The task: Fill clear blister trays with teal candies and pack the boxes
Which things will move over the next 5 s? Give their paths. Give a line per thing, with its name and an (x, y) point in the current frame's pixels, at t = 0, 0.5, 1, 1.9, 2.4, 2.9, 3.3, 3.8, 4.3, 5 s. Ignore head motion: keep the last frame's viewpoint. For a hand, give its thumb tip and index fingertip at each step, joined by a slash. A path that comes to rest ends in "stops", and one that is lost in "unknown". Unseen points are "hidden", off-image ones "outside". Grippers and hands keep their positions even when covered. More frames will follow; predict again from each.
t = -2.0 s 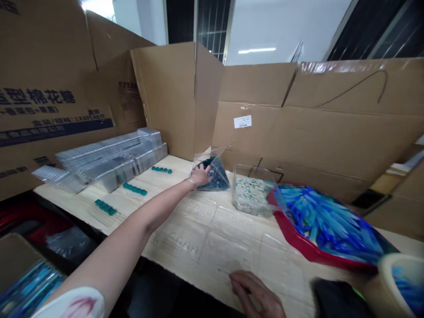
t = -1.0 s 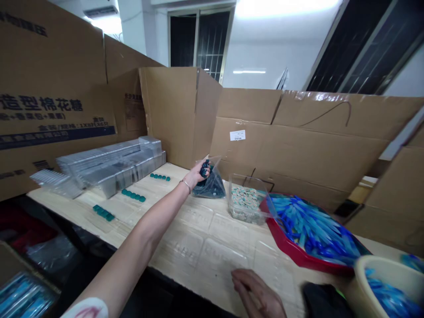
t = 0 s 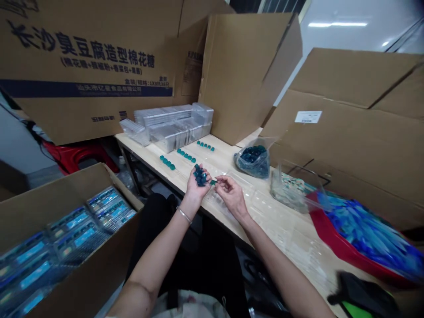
handful of teal candies: (199, 176) (177, 184) (155, 195) (159, 190) (161, 185) (160, 185) (166, 187) (179, 184) (181, 182) (185, 180)
teal candy: (213, 183) (197, 171) (181, 164) (173, 168) stops
teal candy: hidden hidden hidden hidden hidden hidden hidden (179, 171) (193, 163) (194, 164)
left hand: (198, 167)/(201, 166) (176, 174)/(179, 172) (155, 184)/(160, 180) (157, 178)/(162, 177) (159, 174)/(164, 174) (158, 174)/(163, 173) (166, 174)/(169, 175) (177, 169)/(181, 173) unknown
right hand: (215, 184)/(215, 179) (200, 170)/(199, 168) (182, 164)/(181, 163) (175, 167)/(171, 169) (170, 170)/(168, 171) (172, 172)/(169, 173) (169, 172)/(166, 171) (181, 173)/(179, 170) (195, 163)/(195, 161) (196, 164)/(196, 162)

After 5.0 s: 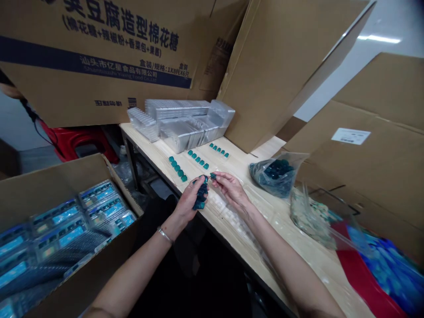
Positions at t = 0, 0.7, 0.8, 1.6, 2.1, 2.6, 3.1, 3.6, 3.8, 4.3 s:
handful of teal candies: (201, 195) (195, 213) (188, 215) (181, 210) (182, 209) (192, 208) (198, 209) (200, 207) (201, 206) (196, 213)
teal candy: (213, 176) (209, 190) (209, 187) (197, 184) stops
teal candy: hidden hidden hidden hidden hidden (200, 188) (205, 189) (207, 190) (208, 190) (204, 197)
left hand: (204, 177)/(208, 179) (200, 195)/(204, 197) (193, 196)/(199, 197) (185, 192)/(193, 193) (185, 191)/(192, 191) (197, 189)/(201, 191) (202, 189)/(206, 194) (208, 194)/(207, 196) (209, 194)/(207, 195) (205, 198)/(204, 203)
right hand: (217, 177)/(215, 173) (212, 186)/(210, 186) (211, 185)/(210, 185) (196, 181)/(196, 185) (196, 183)/(194, 181) (205, 188)/(202, 184) (207, 190)/(206, 187) (210, 188)/(210, 189) (211, 188)/(211, 189) (207, 199)/(204, 193)

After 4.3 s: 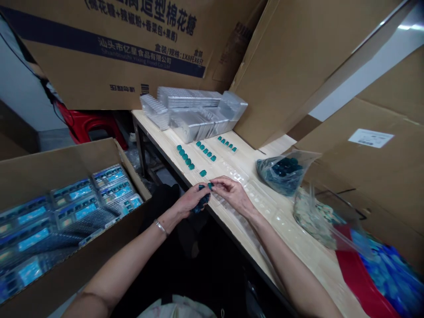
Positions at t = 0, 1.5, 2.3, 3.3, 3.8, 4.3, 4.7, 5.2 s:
handful of teal candies: (202, 200) (193, 197) (205, 203) (194, 209) (195, 208) (196, 208) (197, 202) (212, 200)
teal candy: (211, 185) (206, 178) stops
left hand: (212, 187)/(210, 191) (198, 180)/(204, 184) (215, 185)/(216, 190) (203, 190)/(209, 193) (204, 191)/(209, 193) (205, 191)/(209, 193) (203, 184)/(209, 189) (219, 182)/(220, 188)
right hand: (213, 188)/(211, 182) (206, 180)/(204, 178) (219, 190)/(215, 188) (218, 186)/(214, 185) (212, 185)/(213, 189) (214, 186)/(214, 189) (213, 188)/(212, 182) (228, 189)/(226, 184)

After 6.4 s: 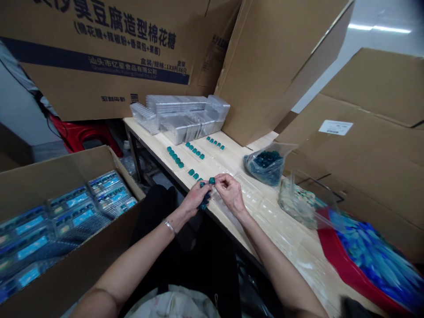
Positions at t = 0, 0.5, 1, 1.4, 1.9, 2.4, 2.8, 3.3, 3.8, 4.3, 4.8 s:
handful of teal candies: (204, 198) (202, 194) (196, 192) (191, 196) (191, 196) (191, 197) (192, 195) (209, 192) (194, 203) stops
teal candy: (212, 181) (212, 185) (211, 181) (206, 183) stops
left hand: (213, 184)/(210, 187) (211, 188)/(209, 188) (204, 187)/(204, 186) (199, 190)/(200, 189) (199, 189)/(200, 189) (199, 188)/(200, 189) (198, 178)/(201, 184) (213, 176)/(215, 182) (204, 188)/(206, 190) stops
right hand: (216, 182)/(215, 183) (211, 188)/(209, 182) (212, 183)/(210, 182) (206, 186)/(200, 183) (207, 186)/(201, 184) (205, 187)/(199, 187) (204, 190)/(202, 184) (217, 186)/(216, 182) (219, 187)/(220, 185) (210, 186)/(207, 189) (211, 189)/(209, 186)

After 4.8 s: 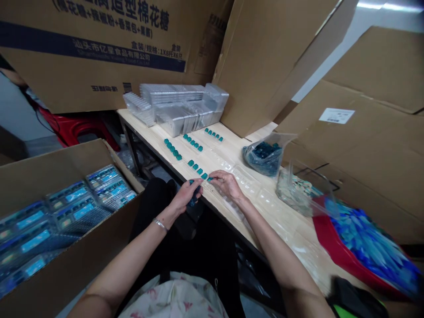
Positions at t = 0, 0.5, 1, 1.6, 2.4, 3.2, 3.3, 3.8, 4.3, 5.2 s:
handful of teal candies: (195, 193) (194, 191) (206, 178) (208, 179) (210, 171) (194, 160) (195, 158) (193, 155) (194, 154) (205, 154)
teal candy: hidden hidden (210, 169) (216, 165) (213, 167) (213, 149) (212, 150) hidden hidden (213, 148)
left hand: (203, 179)/(205, 182) (200, 172)/(205, 177) (208, 158)/(215, 166) (219, 166)/(217, 171) (213, 168)/(216, 167) (203, 144)/(203, 146) (202, 142)/(202, 144) (195, 143)/(195, 144) (195, 143)/(195, 145) (214, 150)/(212, 149)
right hand: (210, 180)/(208, 178) (209, 178)/(207, 176) (213, 172)/(210, 168) (221, 167)/(219, 169) (215, 165)/(216, 165) (213, 150)/(212, 149) (212, 151)/(211, 150) (201, 153)/(201, 149) (196, 150)/(195, 150) (214, 151)/(213, 147)

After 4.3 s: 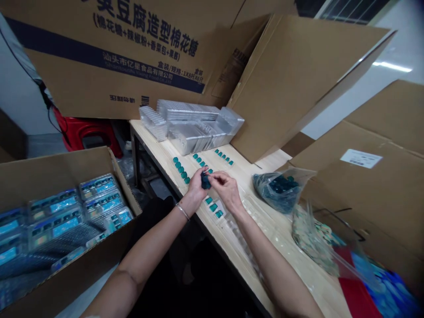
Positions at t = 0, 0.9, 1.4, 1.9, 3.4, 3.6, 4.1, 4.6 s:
handful of teal candies: (205, 180) (220, 185) (219, 186) (221, 189) (207, 195) (206, 195) (206, 195) (223, 182)
left hand: (208, 168)/(207, 170) (231, 182)/(227, 179) (230, 186)/(227, 186) (228, 189)/(228, 186) (220, 193)/(216, 193) (220, 193)/(216, 193) (219, 194)/(216, 194) (234, 182)/(233, 179)
right hand: (209, 178)/(208, 177) (231, 182)/(228, 177) (233, 186)/(227, 186) (232, 185)/(229, 185) (230, 176)/(229, 176) (229, 178)/(228, 178) (229, 180)/(228, 180) (236, 178)/(236, 175)

